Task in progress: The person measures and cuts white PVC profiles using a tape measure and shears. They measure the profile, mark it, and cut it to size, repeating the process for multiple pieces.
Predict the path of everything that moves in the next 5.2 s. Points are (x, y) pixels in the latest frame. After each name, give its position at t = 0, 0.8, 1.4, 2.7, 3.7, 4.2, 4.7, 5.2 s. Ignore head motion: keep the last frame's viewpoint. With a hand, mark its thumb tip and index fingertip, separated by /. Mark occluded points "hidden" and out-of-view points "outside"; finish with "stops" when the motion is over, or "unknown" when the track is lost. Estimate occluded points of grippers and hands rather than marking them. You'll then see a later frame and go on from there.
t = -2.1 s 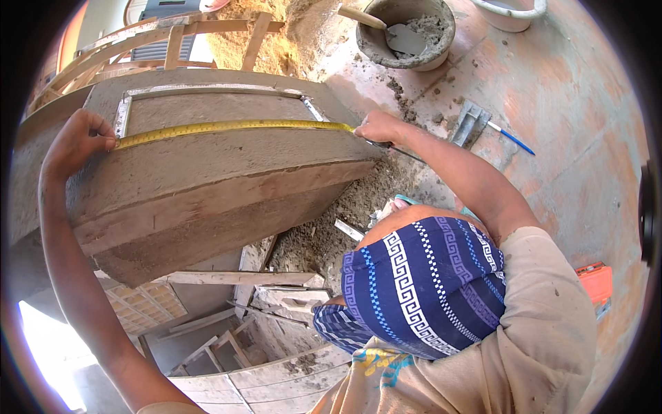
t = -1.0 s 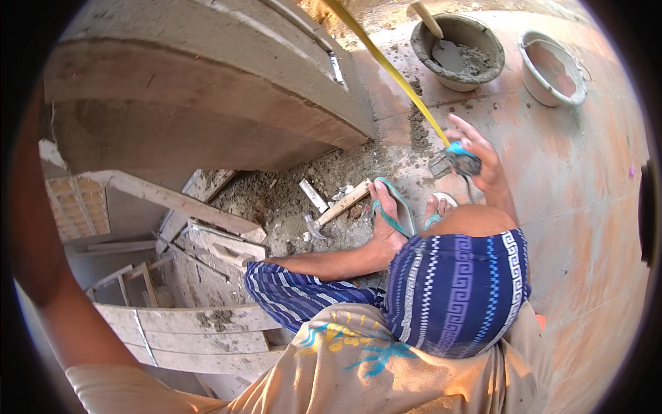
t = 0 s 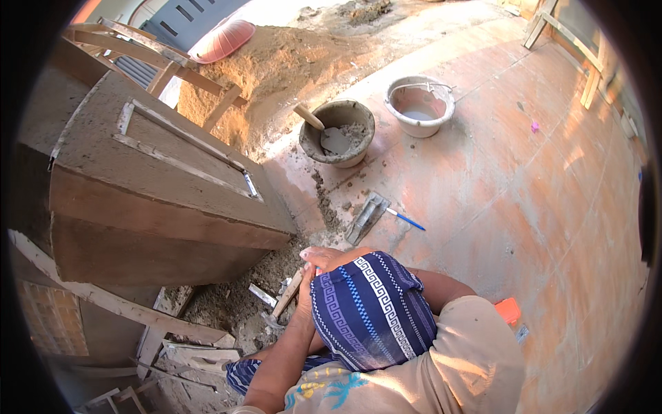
blue tape measure with yellow blade: hidden (311, 332) (343, 330) (298, 320) (271, 328) (258, 306) (268, 328) (271, 313)
red-handled shears: hidden hidden hidden (475, 344) (465, 187) (452, 214) (440, 238) (400, 181)
left hand: (310, 263)/(331, 266) (307, 316)/(321, 321) (334, 319)/(339, 318) (293, 308)/(303, 307) (287, 342)/(279, 321) (267, 296)/(269, 293) (265, 330)/(272, 313) (284, 325)/(283, 311)
right hand: (309, 263)/(311, 254) (377, 243)/(375, 245) (391, 244)/(390, 246) (455, 383)/(455, 377) (456, 206)/(439, 191) (295, 317)/(289, 309) (426, 284)/(417, 277) (387, 201)/(385, 196)

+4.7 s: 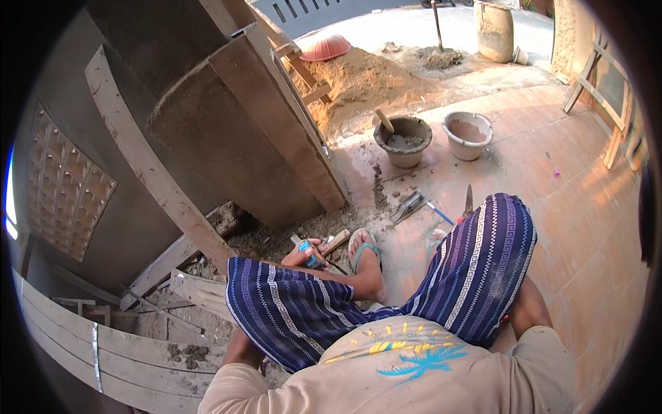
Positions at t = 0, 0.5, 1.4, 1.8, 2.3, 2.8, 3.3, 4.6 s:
blue tape measure with yellow blade: (309, 254) (315, 244) (369, 170) (362, 175) (367, 160) (365, 142) (336, 143) (351, 194)
red-handled shears: (468, 207) (446, 159) (367, 132) (366, 153) (370, 141) (401, 76) (382, 60) (343, 124)
left hand: (308, 250)/(317, 244) (325, 253)/(324, 250) (380, 162)/(368, 180) (379, 172)/(360, 182) (382, 161)/(365, 168) (379, 150)/(371, 160) (336, 136)/(339, 156) (338, 179)/(343, 190)
right hand: (453, 243)/(445, 241) (435, 169)/(433, 169) (365, 144)/(364, 146) (368, 166)/(368, 168) (374, 155)/(375, 154) (397, 83)/(394, 82) (369, 59)/(368, 61) (333, 128)/(332, 127)

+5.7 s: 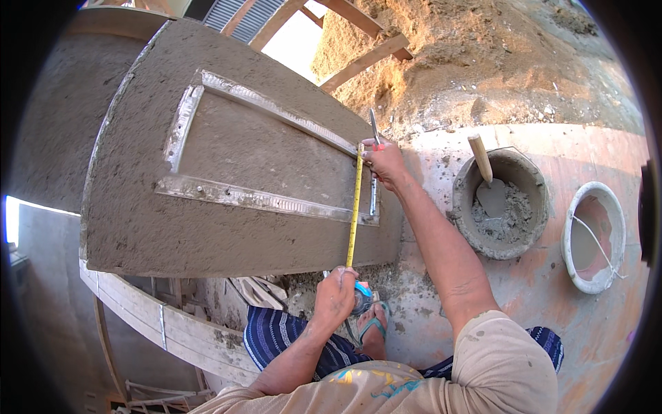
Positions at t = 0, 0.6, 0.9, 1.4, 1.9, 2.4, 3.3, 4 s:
blue tape measure with yellow blade: (361, 293) (360, 293) (361, 294) (363, 291) (361, 294) (364, 294) (367, 291) (380, 288)
red-handled shears: (376, 141) (376, 132) (374, 134) (374, 133) (371, 134) (372, 135) (379, 140) (423, 98)
left hand: (347, 273)/(353, 276) (345, 272)/(351, 275) (348, 271)/(351, 275) (350, 267)/(352, 275) (349, 269)/(352, 275) (351, 270)/(356, 276) (354, 269)/(359, 272) (373, 262)/(387, 262)
right hand: (363, 155)/(363, 144) (363, 147)/(362, 144) (364, 147)/(362, 145) (364, 145)/(360, 142) (362, 147)/(359, 144) (359, 147)/(359, 145) (364, 150)/(370, 139) (400, 116)/(397, 105)

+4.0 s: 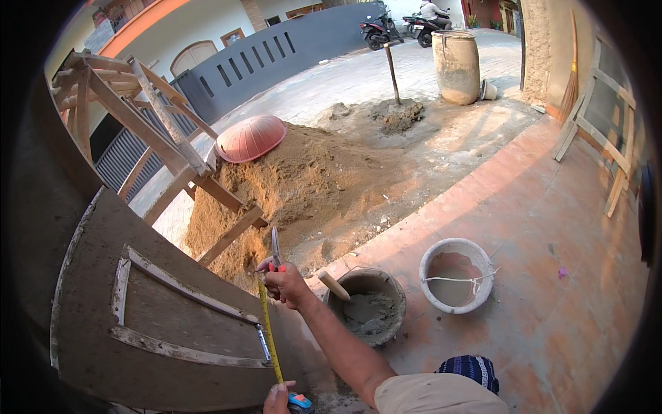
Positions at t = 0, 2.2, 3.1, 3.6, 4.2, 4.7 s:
blue tape measure with yellow blade: (299, 402) outside hidden hidden hidden hidden
red-handled shears: (276, 261) (270, 291) hidden hidden hidden hidden
left hand: (283, 387)/(295, 385) outside unknown
right hand: (263, 279)/(260, 271) (262, 300)/(270, 307) unknown

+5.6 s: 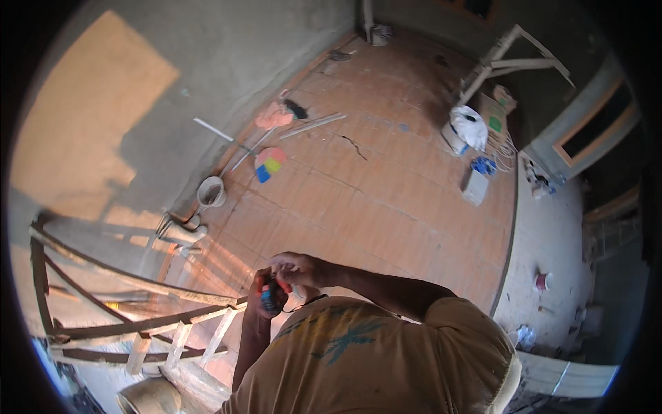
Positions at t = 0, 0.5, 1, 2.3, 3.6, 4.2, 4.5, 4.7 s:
blue tape measure with yellow blade: (270, 297) (262, 239) hidden (214, 217) (213, 267) (215, 273) (217, 282) (219, 286)
red-handled shears: (279, 284) (265, 218) (286, 209) (247, 204) stops
white bucket with trowel: (211, 191) (211, 191) (211, 191) (212, 188) (208, 225) (207, 228) stops
long white PVC profile: hidden (230, 157) (230, 157) (230, 157) (233, 165) (232, 177) (236, 183) (235, 185)
left hand: (261, 269)/(275, 275) (258, 205)/(266, 222) (243, 264)/(243, 272) (210, 208)/(213, 211) (208, 262)/(211, 263) (209, 267)/(213, 269) (212, 276)/(216, 278) (214, 280)/(218, 282)
right hand: (279, 283)/(271, 270) (260, 224)/(260, 222) (286, 218)/(288, 211) (243, 202)/(239, 197) (233, 178)/(230, 177) (237, 179)/(234, 178) (241, 185)/(238, 184) (240, 188)/(237, 187)

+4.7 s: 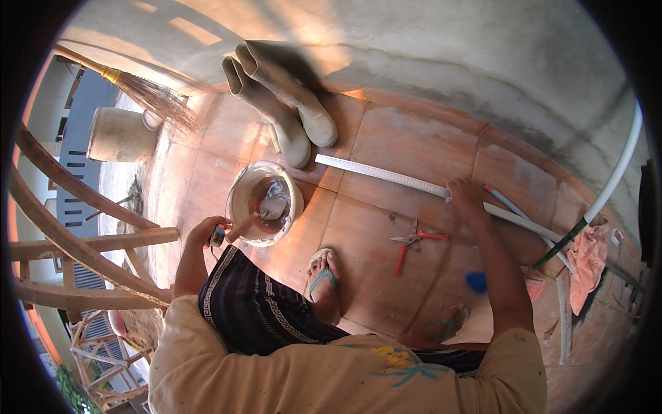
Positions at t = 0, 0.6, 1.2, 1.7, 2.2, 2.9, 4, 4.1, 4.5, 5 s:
blue tape measure with yellow blade: (217, 236) (344, 164) (389, 173) (431, 178) (477, 195) (475, 199) (494, 207) (496, 208) (488, 203) (488, 207)
left hand: (225, 219)/(228, 227) (343, 123)/(347, 129) (381, 165)/(381, 157) (334, 145)/(335, 140) (308, 152)/(312, 150) (319, 150)/(321, 149) (405, 186)/(407, 176) (403, 181)/(404, 176) (348, 163)/(350, 160) (335, 162)/(339, 159)
right hand: (450, 202)/(451, 191) (352, 143)/(337, 146) (380, 164)/(386, 163) (421, 184)/(427, 169) (467, 202)/(473, 193) (464, 205)/(471, 193) (490, 218)/(492, 201) (489, 217)/(491, 198) (482, 212)/(484, 193) (482, 217)/(484, 200)

